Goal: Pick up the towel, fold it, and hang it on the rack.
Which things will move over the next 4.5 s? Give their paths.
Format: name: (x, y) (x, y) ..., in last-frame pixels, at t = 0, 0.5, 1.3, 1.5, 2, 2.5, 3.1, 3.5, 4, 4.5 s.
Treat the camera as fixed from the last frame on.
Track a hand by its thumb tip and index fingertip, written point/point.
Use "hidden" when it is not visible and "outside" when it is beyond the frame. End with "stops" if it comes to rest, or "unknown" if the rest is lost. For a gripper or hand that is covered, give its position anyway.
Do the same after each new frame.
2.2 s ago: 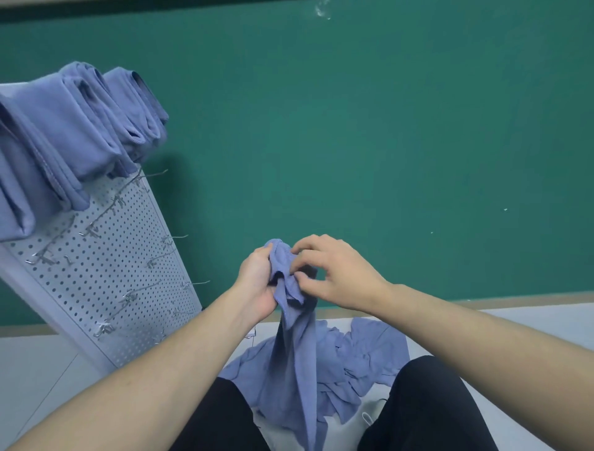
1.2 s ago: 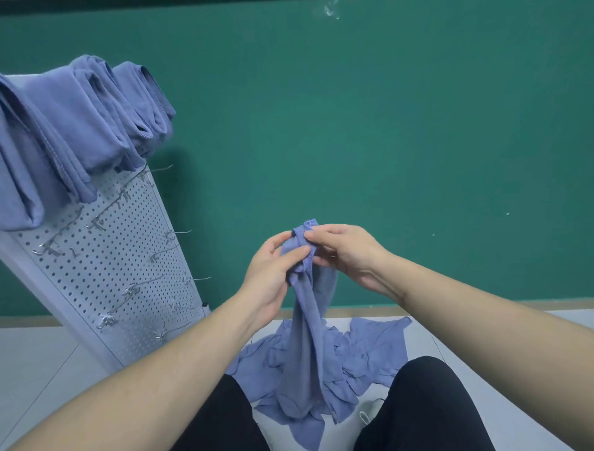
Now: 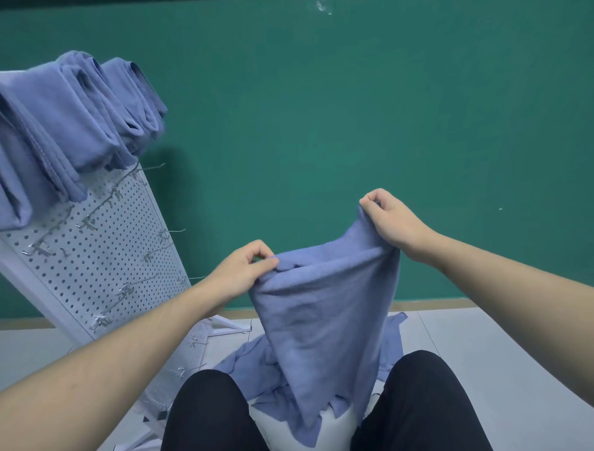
blue towel: (327, 312) (317, 311) (310, 328) (313, 339) (312, 356) (313, 341) (306, 341) (305, 327) (321, 310) (325, 305)
left hand: (278, 261)/(272, 266) (252, 237)/(250, 239) (291, 262)/(293, 262) (301, 268)/(300, 273) (300, 275)/(304, 282) (298, 267)/(310, 272) (298, 258)/(308, 262) (279, 248)/(287, 255) (274, 236)/(279, 246) (311, 263)/(318, 261)
right hand: (364, 199)/(361, 209) (366, 234)/(378, 231) (299, 267)/(313, 268) (304, 266)/(308, 271) (299, 270)/(299, 275) (315, 268)/(310, 270) (310, 282)/(327, 274) (333, 274)/(361, 277) (336, 250)/(331, 256) (335, 218)/(329, 229)

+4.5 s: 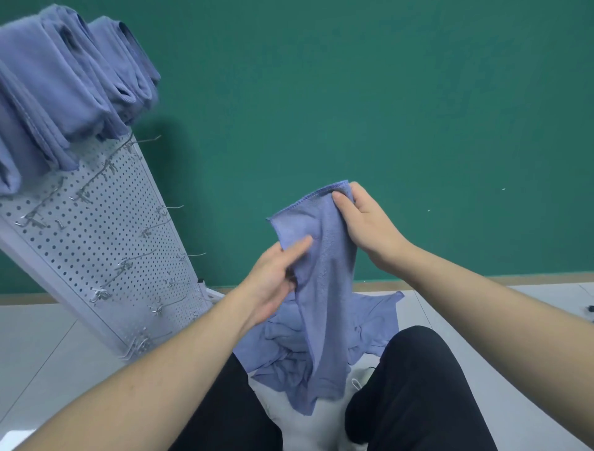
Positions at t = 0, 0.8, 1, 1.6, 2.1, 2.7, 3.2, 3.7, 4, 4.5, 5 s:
blue towel: (325, 279) (318, 292) (316, 295) (332, 290) (324, 280) (325, 312) (307, 284) (328, 297) (324, 290) (328, 286) (318, 289)
left hand: (310, 237)/(318, 236) (279, 224)/(282, 215) (272, 221)/(268, 211) (332, 260)/(322, 240) (316, 245)/(307, 230) (322, 255)/(312, 237) (311, 246)/(295, 224) (302, 257)/(295, 245) (299, 247)/(300, 231) (294, 245)/(295, 224) (293, 249)/(301, 238)
right hand: (336, 192)/(329, 204) (329, 249)/(322, 242) (331, 237)/(334, 234) (347, 220)/(348, 216) (339, 214)/(344, 230) (332, 237)/(334, 219) (324, 242)/(327, 250) (340, 227)/(348, 238) (343, 224)/(355, 223) (347, 224)/(339, 217) (350, 237)/(339, 221)

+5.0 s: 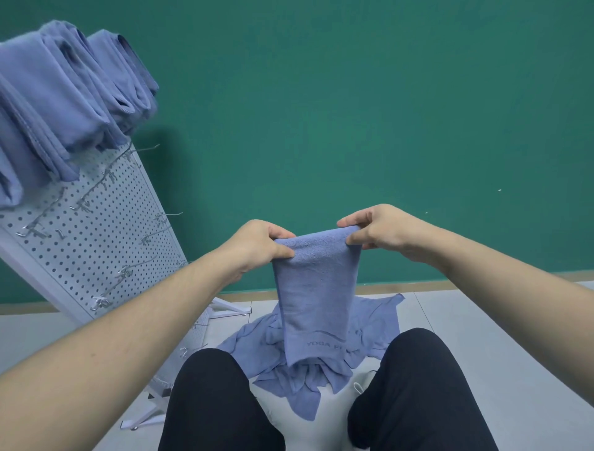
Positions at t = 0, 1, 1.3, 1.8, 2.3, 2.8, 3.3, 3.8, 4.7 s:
blue towel: (317, 293) (331, 288) (320, 279) (311, 294) (322, 319) (336, 290) (335, 286) (352, 301) (349, 288)
left hand: (292, 254)/(299, 243) (295, 223)/(305, 227) (290, 225)/(298, 221) (285, 249)/(292, 228) (298, 270)/(301, 252) (299, 258)/(303, 250) (316, 274)/(337, 281) (319, 251)/(345, 266) (314, 248)/(333, 268)
right hand: (347, 242)/(337, 225) (351, 208)/(344, 217) (341, 218)/(335, 206) (344, 237)/(339, 219) (326, 260)/(324, 260) (341, 243)/(326, 224) (354, 232)/(330, 204) (333, 238)/(328, 222) (333, 226)/(337, 226)

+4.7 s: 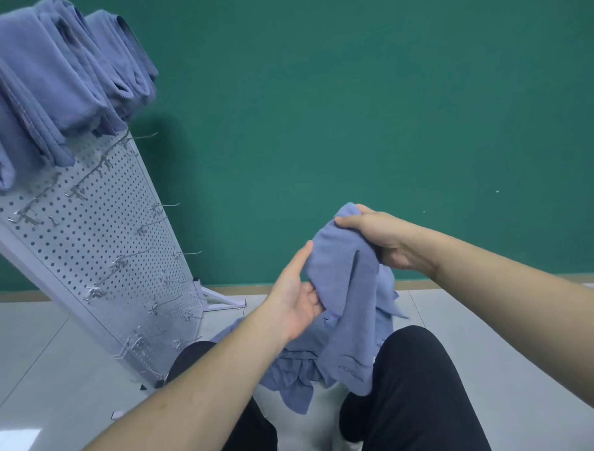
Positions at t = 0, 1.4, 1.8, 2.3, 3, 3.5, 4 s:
blue towel: (348, 284) (334, 291) (331, 299) (329, 298) (316, 260) (302, 249) (282, 246)
left hand: (314, 242)/(332, 263) (312, 233)/(318, 226) (308, 258)/(319, 254) (308, 245)/(295, 256) (298, 194)/(296, 208) (284, 196)/(291, 188) (231, 216)/(241, 205)
right hand: (334, 221)/(338, 221) (374, 227)/(343, 225) (324, 246)/(336, 250) (343, 245)/(349, 251) (305, 202)/(325, 211) (314, 217)/(327, 198) (290, 235)/(296, 239)

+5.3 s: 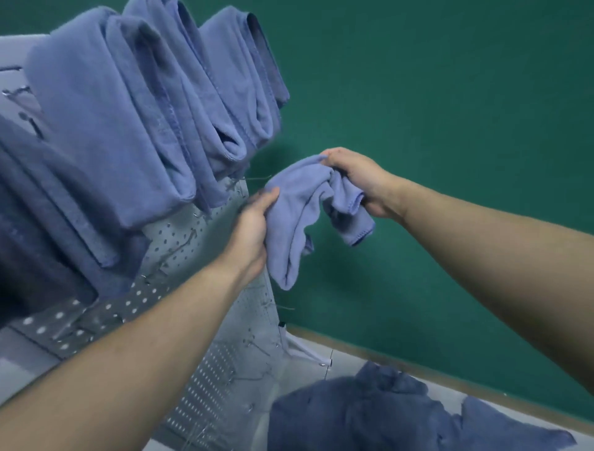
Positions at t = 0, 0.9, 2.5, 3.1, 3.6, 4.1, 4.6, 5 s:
blue towel: (304, 205) (267, 208) hidden hidden (260, 198) stops
blue towel: hidden hidden (405, 426) (412, 440) (441, 435) outside outside outside
left hand: (276, 190)/(296, 192) (242, 193)/(236, 179) (398, 447)/(389, 415) (406, 406)/(404, 408) (429, 368)/(428, 376) (448, 333)/(451, 351) (453, 331)/(438, 345) outside/(583, 442)
right hand: (320, 166)/(322, 167) (267, 179)/(267, 186) (427, 444)/(424, 416) (411, 415)/(413, 419) (476, 413)/(478, 412) outside outside outside

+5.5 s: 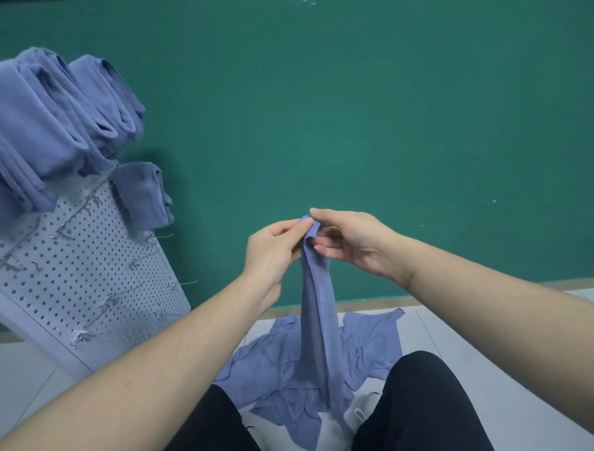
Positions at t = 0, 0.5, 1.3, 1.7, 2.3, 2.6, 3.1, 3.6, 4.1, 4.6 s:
blue towel: (321, 316) (308, 325) (313, 315) (300, 311) (313, 301) (311, 298) (329, 309) (311, 327) (328, 306) (318, 329)
left hand: (310, 224)/(310, 224) (304, 229)/(307, 231) (296, 228)/(291, 230) (290, 223)/(283, 227) (267, 219)/(261, 226) (259, 226)/(258, 232) (319, 268)/(317, 253) (283, 248)/(279, 238) (291, 260)/(306, 266) (315, 277)/(309, 263)
right hand: (307, 214)/(306, 223) (310, 220)/(307, 224) (328, 228)/(324, 211) (315, 251)/(328, 248) (326, 229)/(330, 208) (326, 213)/(322, 225) (329, 201)/(325, 212) (318, 268)/(313, 261) (323, 243)/(324, 245) (321, 262)/(314, 271)

